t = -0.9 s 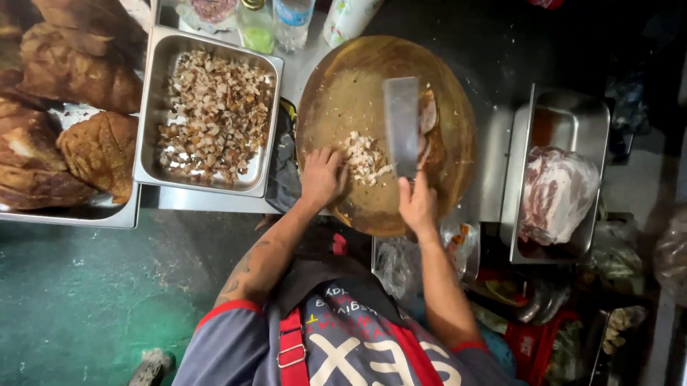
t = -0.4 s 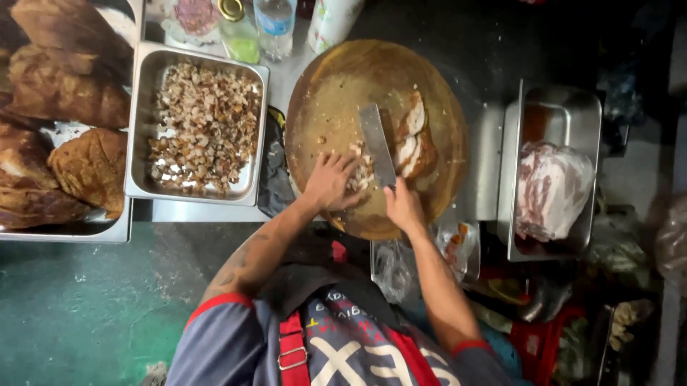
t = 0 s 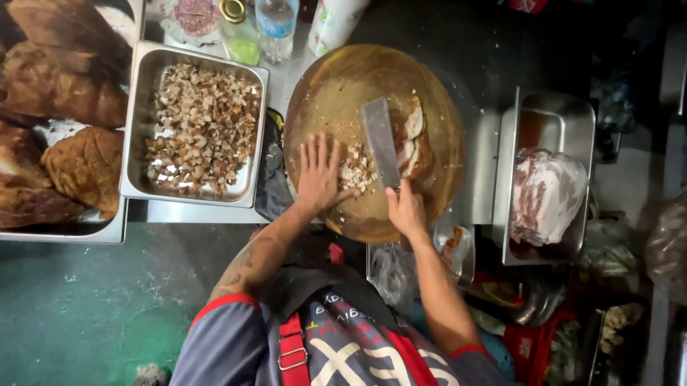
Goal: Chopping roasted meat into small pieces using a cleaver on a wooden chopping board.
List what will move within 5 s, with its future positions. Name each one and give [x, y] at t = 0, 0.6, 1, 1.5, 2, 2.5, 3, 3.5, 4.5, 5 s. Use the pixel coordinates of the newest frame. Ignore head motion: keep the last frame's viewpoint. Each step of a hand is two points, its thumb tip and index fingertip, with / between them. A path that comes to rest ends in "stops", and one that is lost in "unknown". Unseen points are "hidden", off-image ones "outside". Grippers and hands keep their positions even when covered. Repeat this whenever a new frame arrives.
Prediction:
steel meat cleaver: [381, 145] [373, 148] [373, 148] [387, 148] [380, 149] [359, 151] [355, 150] [337, 156] [339, 150] [376, 156]
small pile of chopped meat: [357, 168] [354, 171] [347, 169] [364, 169] [360, 171] [344, 175] [342, 176] [353, 176] stops
left hand: [363, 199]/[339, 144] [356, 199]/[344, 148] [363, 241]/[364, 179] [368, 195]/[347, 141] [356, 203]/[352, 147] [338, 195]/[338, 160] [329, 191]/[327, 178] [326, 187]/[328, 185] [326, 190]/[324, 190] [324, 183]/[320, 173]
right hand: [388, 191]/[396, 189] [380, 191]/[388, 185] [382, 189]/[390, 187] [390, 196]/[398, 195] [384, 191]/[392, 188] [368, 194]/[377, 188] [358, 195]/[369, 187] [346, 197]/[356, 189] [348, 197]/[356, 192] [381, 199]/[390, 195]

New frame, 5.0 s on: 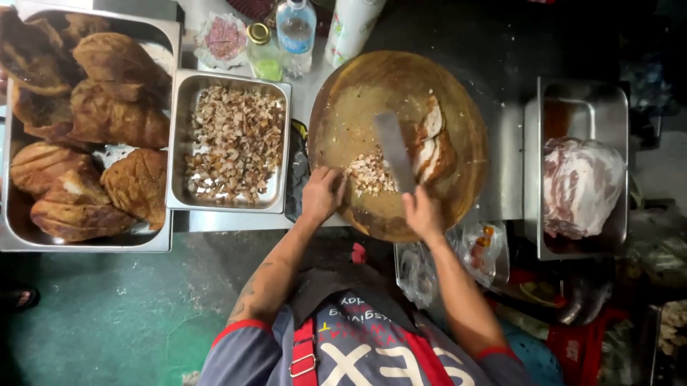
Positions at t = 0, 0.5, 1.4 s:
steel meat cleaver: [395, 153] [415, 178] [374, 181]
left hand: [346, 183]/[342, 173] [373, 204]/[365, 142] [385, 172]/[377, 154]
right hand: [403, 195]/[412, 191] [421, 216]/[424, 217] [372, 221]/[374, 224]

